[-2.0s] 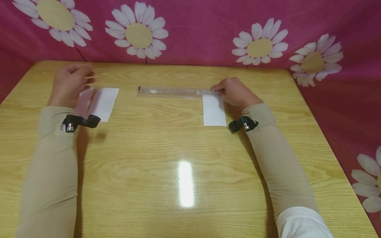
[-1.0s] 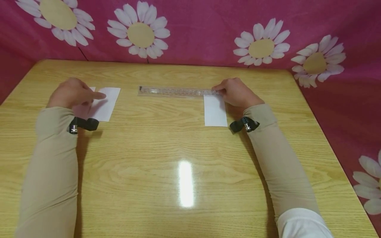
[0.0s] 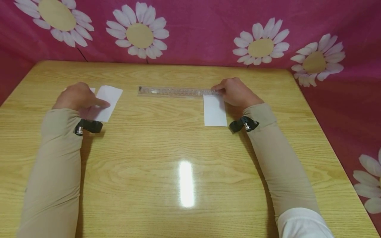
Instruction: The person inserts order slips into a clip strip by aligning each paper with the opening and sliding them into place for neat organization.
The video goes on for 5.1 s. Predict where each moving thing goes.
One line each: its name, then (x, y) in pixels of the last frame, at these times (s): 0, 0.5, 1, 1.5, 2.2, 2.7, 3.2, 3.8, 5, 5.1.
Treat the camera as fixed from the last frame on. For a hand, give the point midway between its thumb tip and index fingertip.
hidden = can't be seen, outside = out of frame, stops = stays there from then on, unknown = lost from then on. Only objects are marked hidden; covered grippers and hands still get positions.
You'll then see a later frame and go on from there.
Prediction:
white paper order slip: (106, 103) (105, 103) (104, 98) (104, 89) (103, 88) (109, 89) (112, 91) (115, 93) (118, 94) (118, 94)
left hand: (107, 106) (106, 103) (107, 96) (106, 85) (107, 86) (112, 86) (117, 90) (120, 92) stops

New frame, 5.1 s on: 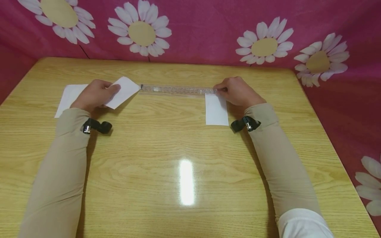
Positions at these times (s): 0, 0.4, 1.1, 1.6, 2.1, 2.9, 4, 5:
white paper order slip: (120, 92) (120, 93) (122, 94) (125, 96) (127, 96) (130, 95) (133, 97) (138, 98)
left hand: (123, 93) (124, 93) (128, 95) (130, 95) (131, 96) (136, 99) (141, 101) (146, 102)

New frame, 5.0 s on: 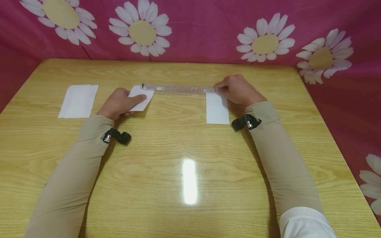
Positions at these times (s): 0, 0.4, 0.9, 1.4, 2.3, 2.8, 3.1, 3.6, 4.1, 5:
white paper order slip: (139, 98) (141, 98) (143, 98) (147, 99) (150, 99) (151, 100) (152, 100) (154, 100) (156, 101) (159, 100)
left hand: (146, 101) (148, 101) (150, 101) (153, 102) (156, 100) (158, 101) (158, 101) (158, 98) (162, 99) (166, 97)

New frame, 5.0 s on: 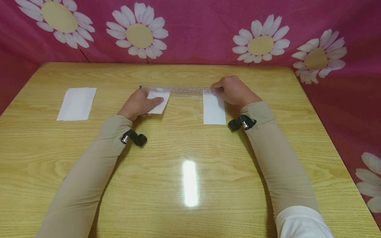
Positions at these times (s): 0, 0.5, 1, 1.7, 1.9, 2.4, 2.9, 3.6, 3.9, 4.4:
white paper order slip: (157, 102) (158, 102) (159, 102) (161, 102) (161, 102) (163, 102) (164, 103) (166, 103) (167, 102) (169, 103)
left hand: (164, 99) (161, 95) (165, 99) (167, 99) (168, 98) (169, 100) (167, 98) (171, 102) (171, 100) (171, 98)

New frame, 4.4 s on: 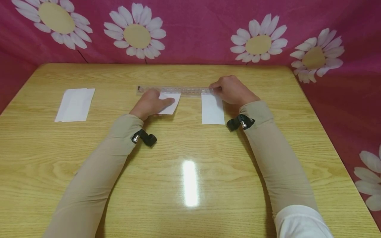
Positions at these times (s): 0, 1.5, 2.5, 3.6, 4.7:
white paper order slip: (168, 103) (174, 103) (177, 103) (182, 103) (183, 103)
left hand: (170, 98) (176, 99) (179, 99) (185, 103) (187, 101)

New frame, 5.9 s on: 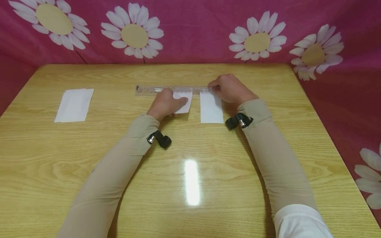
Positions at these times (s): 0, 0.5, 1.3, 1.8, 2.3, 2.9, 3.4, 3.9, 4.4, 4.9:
white paper order slip: (181, 102) (181, 102) (183, 102) (186, 101) (187, 102) (189, 103) (189, 103) (190, 104) (189, 106) (189, 107)
left hand: (183, 99) (181, 96) (184, 98) (186, 98) (187, 98) (190, 98) (189, 96) (189, 100) (185, 110) (182, 109)

